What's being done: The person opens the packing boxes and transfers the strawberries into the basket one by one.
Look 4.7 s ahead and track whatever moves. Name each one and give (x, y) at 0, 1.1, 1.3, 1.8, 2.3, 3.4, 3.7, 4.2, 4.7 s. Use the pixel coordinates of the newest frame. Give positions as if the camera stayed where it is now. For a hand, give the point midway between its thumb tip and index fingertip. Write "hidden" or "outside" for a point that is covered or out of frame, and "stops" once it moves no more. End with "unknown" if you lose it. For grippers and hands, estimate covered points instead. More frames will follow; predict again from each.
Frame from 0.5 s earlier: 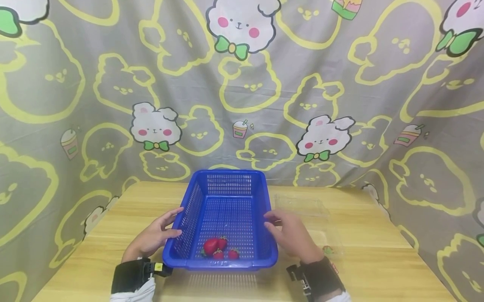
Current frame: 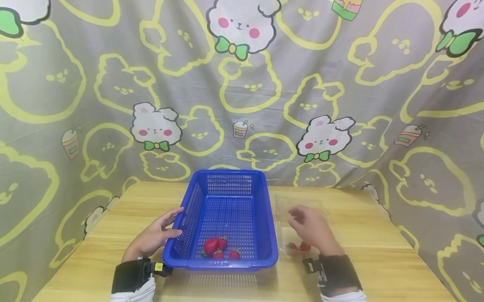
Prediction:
small red strawberry: (305, 247) (305, 247) (305, 247) (304, 247) (304, 246) (304, 238) (303, 235) (302, 232) (301, 231)
right hand: (289, 218) (304, 246) (304, 247) (305, 251) (304, 248) (304, 237) (303, 234) (301, 229) (300, 228)

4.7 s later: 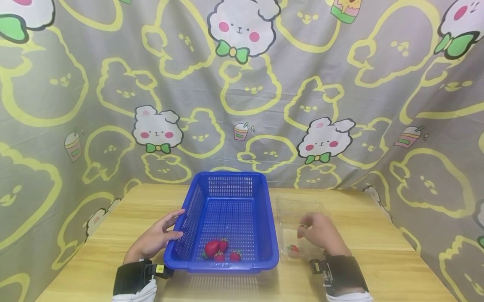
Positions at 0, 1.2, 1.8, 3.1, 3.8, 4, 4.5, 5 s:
small red strawberry: (302, 232) (298, 229) (295, 227) (287, 224) (280, 226) (279, 226) (276, 226) (272, 228)
right hand: (301, 230) (298, 226) (294, 224) (286, 223) (279, 224) (278, 224) (276, 225) (271, 226)

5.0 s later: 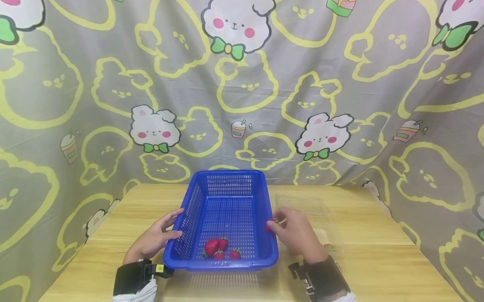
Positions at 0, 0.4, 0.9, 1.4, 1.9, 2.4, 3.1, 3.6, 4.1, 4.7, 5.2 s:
small red strawberry: (271, 226) (268, 227) (262, 228) (258, 228) (254, 231) (249, 238) (250, 240) (250, 241) (242, 242) stops
right hand: (270, 223) (268, 225) (262, 227) (256, 229) (250, 235) (245, 240) (245, 243) (245, 244) (246, 242) (253, 233) (268, 223)

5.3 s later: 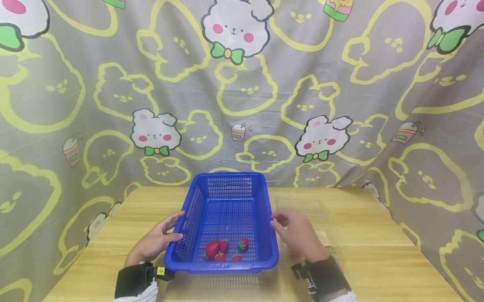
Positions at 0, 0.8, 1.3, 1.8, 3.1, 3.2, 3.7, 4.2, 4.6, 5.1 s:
small red strawberry: (295, 246) (295, 246) (295, 246) (292, 244) (292, 241) (292, 240) (293, 238) (292, 235) stops
right hand: (272, 223) (296, 240) (295, 246) (294, 249) (292, 243) (292, 242) (292, 238) (291, 235) stops

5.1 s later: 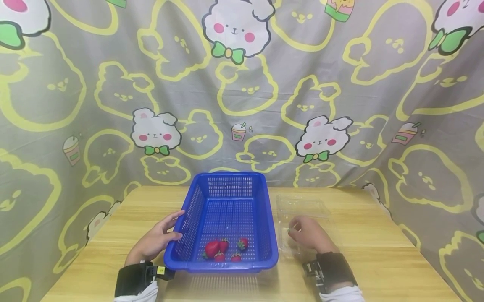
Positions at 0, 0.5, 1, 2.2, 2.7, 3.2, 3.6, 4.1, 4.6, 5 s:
small red strawberry: (292, 232) (292, 230) (292, 229) (289, 225) (287, 223) (285, 222) (276, 222) (270, 222) (264, 225) (258, 228)
right hand: (291, 233) (291, 232) (291, 229) (288, 224) (285, 222) (282, 221) (275, 221) (269, 223) (264, 226) (259, 229)

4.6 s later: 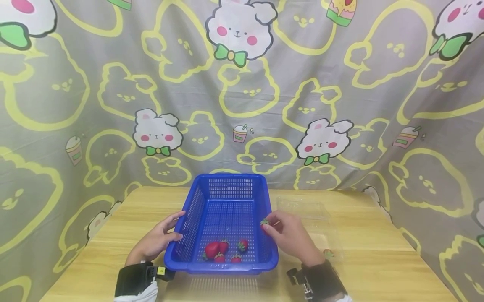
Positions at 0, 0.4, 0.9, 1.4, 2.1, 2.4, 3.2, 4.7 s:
small red strawberry: (265, 226) (260, 229) (256, 236) (247, 251) stops
leafy red strawberry: (328, 254) (328, 254) (328, 254) (328, 254) (328, 254) (328, 254) (328, 254) (314, 233)
right hand: (264, 227) (259, 230) (254, 236) (255, 237) (262, 230) (280, 224) (318, 238) (312, 237)

